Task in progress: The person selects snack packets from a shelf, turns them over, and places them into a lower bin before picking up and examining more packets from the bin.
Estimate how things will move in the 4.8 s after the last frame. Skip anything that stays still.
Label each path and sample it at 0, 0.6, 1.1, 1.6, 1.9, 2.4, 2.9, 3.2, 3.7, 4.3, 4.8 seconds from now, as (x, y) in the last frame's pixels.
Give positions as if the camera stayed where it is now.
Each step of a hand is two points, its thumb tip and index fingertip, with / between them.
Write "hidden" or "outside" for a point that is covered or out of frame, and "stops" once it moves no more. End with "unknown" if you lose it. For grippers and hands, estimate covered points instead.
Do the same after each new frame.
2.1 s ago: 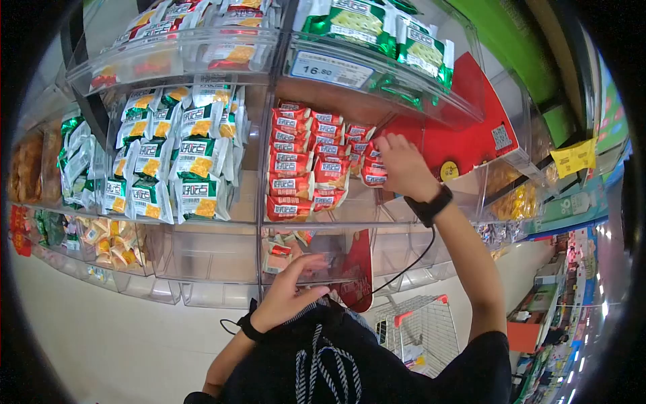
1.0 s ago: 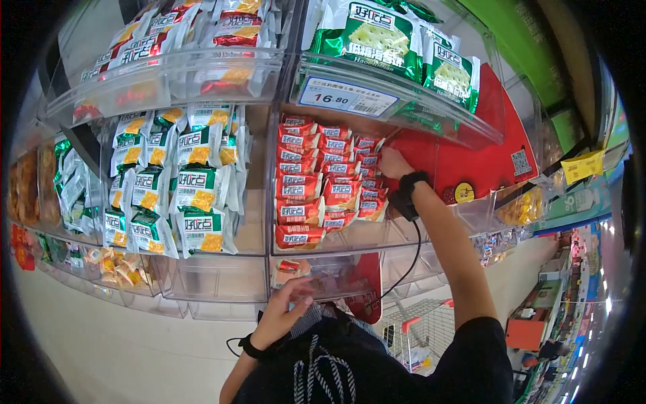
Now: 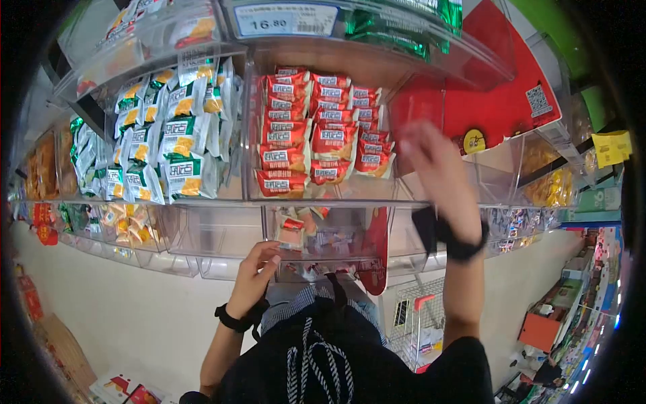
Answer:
red snack packet: hidden hidden hidden (321, 225) (317, 260) (318, 255) (329, 255) (334, 257) (332, 255) (335, 261) (333, 262)
red snack packet: hidden hidden hidden (330, 223) (349, 272) (338, 284) (362, 282) (370, 282) (382, 268) (384, 271) (390, 264)
left hand: (277, 260)/(278, 247) (287, 268)/(292, 266) unknown
right hand: (407, 145)/(406, 138) (343, 188)/(351, 184) (323, 201)/(329, 195) (322, 224)/(326, 212) (341, 277)/(351, 259) (333, 311)/(353, 268) (348, 297)/(382, 259) (372, 293)/(392, 254) (385, 285)/(403, 249) (386, 290)/(404, 256) (394, 280)/(410, 248)

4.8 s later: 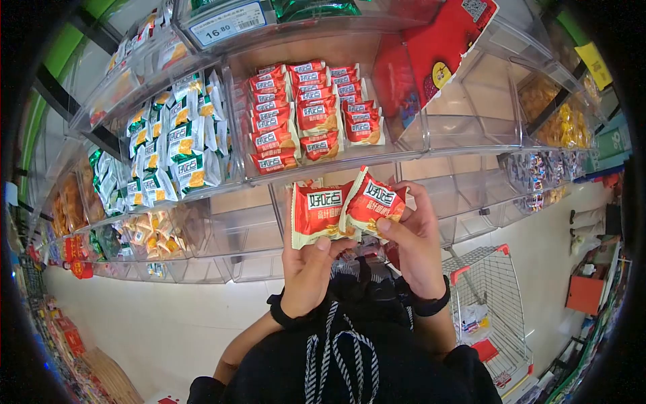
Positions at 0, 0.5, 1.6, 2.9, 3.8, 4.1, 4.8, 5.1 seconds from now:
red snack packet: (317, 213) (314, 213) (355, 95) hidden hidden hidden hidden hidden
red snack packet: (374, 205) (367, 207) (365, 108) hidden hidden hidden hidden hidden
bunch of red snack packets: hidden hidden (296, 217) (296, 217) (304, 215) (302, 212) (310, 227) (318, 222)
right hand: (381, 220)/(395, 186) (374, 222)/(390, 188) (369, 120)/(362, 78) (308, 243)/(306, 221) (298, 229)/(305, 210) (293, 221)/(298, 212) (312, 210)/(307, 209) (320, 200)/(313, 199)

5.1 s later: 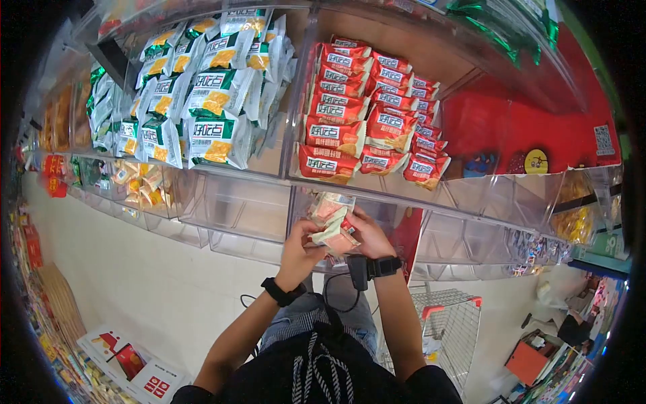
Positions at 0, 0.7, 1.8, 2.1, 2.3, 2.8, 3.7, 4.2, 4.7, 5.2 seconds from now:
bunch of red snack packets: (335, 233) (326, 229) (363, 245) (361, 248) (339, 225) (336, 237) (331, 252) (336, 252) (326, 251) (320, 245)
red snack packet: hidden (366, 227) (381, 219) (381, 222) (398, 243) (371, 262) (351, 293) (402, 269) (378, 255) (340, 272)
left hand: (328, 249)/(318, 227) (317, 250)/(318, 237) (359, 257)/(350, 236) (361, 262)/(357, 238) (336, 245)/(334, 226) (348, 264)/(341, 239) (326, 275)/(344, 251) (325, 255)/(327, 228) (340, 272)/(330, 232) (330, 263)/(319, 225)
right hand: (348, 213)/(337, 206) (381, 223)/(362, 218) (400, 233)/(377, 221) (398, 236)/(373, 226) (419, 238)/(396, 223) (390, 257)/(362, 236) (353, 291)/(351, 277) (414, 265)/(397, 246) (386, 255)/(376, 246) (342, 302)/(361, 276)

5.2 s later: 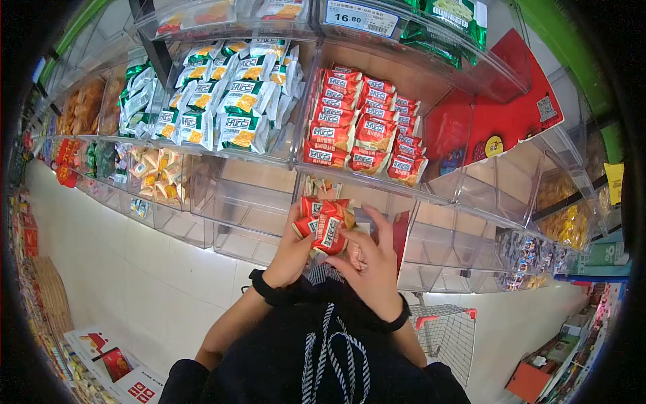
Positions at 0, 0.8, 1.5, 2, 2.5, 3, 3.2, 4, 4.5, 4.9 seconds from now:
bunch of red snack packets: (317, 219) (327, 205) (325, 220) (325, 217) (320, 221) (298, 235) (266, 241) (254, 237) (300, 226) (327, 223)
red snack packet: (332, 229) (347, 217) (354, 230) (376, 212) (345, 225) hidden hidden hidden hidden hidden
red snack packet: hidden hidden hidden hidden hidden (343, 209) (343, 209) (349, 215) (362, 221) (384, 228)
left hand: (324, 227)/(317, 199) (327, 217)/(319, 185) (318, 212)/(322, 190) (292, 197)/(324, 196) (294, 199)/(324, 196) (300, 243)/(292, 213) (265, 243)/(262, 225) (249, 238)/(248, 227) (303, 229)/(297, 211) (333, 226)/(327, 202)
right hand: (334, 259)/(349, 231) (334, 237)/(362, 203) (339, 245)/(344, 208) (372, 237)/(391, 204) (358, 249)/(365, 211) (325, 263)/(330, 225) (346, 238)/(350, 222) (343, 216)/(347, 211) (373, 231)/(375, 216) (391, 245)/(407, 207)

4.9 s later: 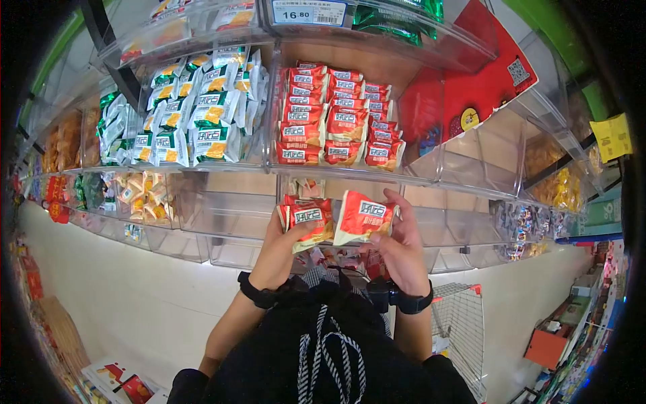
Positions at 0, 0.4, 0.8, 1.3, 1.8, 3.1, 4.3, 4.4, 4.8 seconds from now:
bunch of red snack packets: (307, 221) (303, 218) (304, 217) (306, 220) (294, 217) (311, 222) (385, 98) (381, 99) (379, 99)
red snack packet: (364, 218) (346, 222) (350, 219) (344, 234) (356, 145) (346, 153) stops
left hand: (313, 223)/(304, 200) (297, 202)/(310, 193) (294, 201)/(306, 192) (301, 210)/(308, 198) (268, 205)/(281, 197) (323, 240)/(310, 195) (304, 220)/(311, 201) (302, 212)/(308, 198) (304, 213)/(310, 202)
right hand: (373, 234)/(385, 194) (352, 244)/(368, 193) (361, 249)/(373, 193) (354, 243)/(362, 211) (368, 146)/(366, 130) (316, 261)/(306, 197) (391, 112)/(380, 71) (383, 112)/(371, 81) (371, 113)/(385, 78)

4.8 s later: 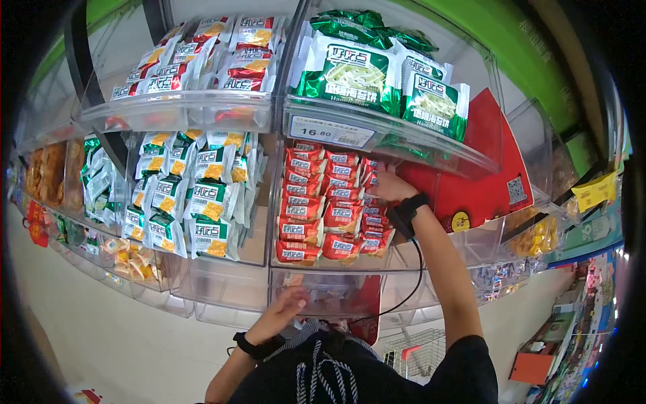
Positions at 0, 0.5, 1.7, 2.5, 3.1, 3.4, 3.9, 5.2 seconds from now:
red snack packet: hidden hidden hidden hidden (308, 312) (319, 317) (337, 336) (318, 315)
red snack packet: hidden hidden hidden hidden (326, 325) (344, 332) (370, 335) (345, 324)
left hand: (303, 304)/(307, 290) (296, 312)/(297, 296) (241, 338)/(242, 329) (261, 331)/(263, 324) (310, 322)/(309, 305) (318, 321)/(323, 312) (327, 355)/(330, 339) (303, 326)/(313, 308)
right hand: (364, 197)/(380, 158) (385, 188)/(394, 168) (270, 259)/(274, 250) (291, 266)/(295, 257) (320, 332)/(326, 314) (343, 340)/(347, 318) (359, 347)/(367, 323) (358, 325)/(362, 308)

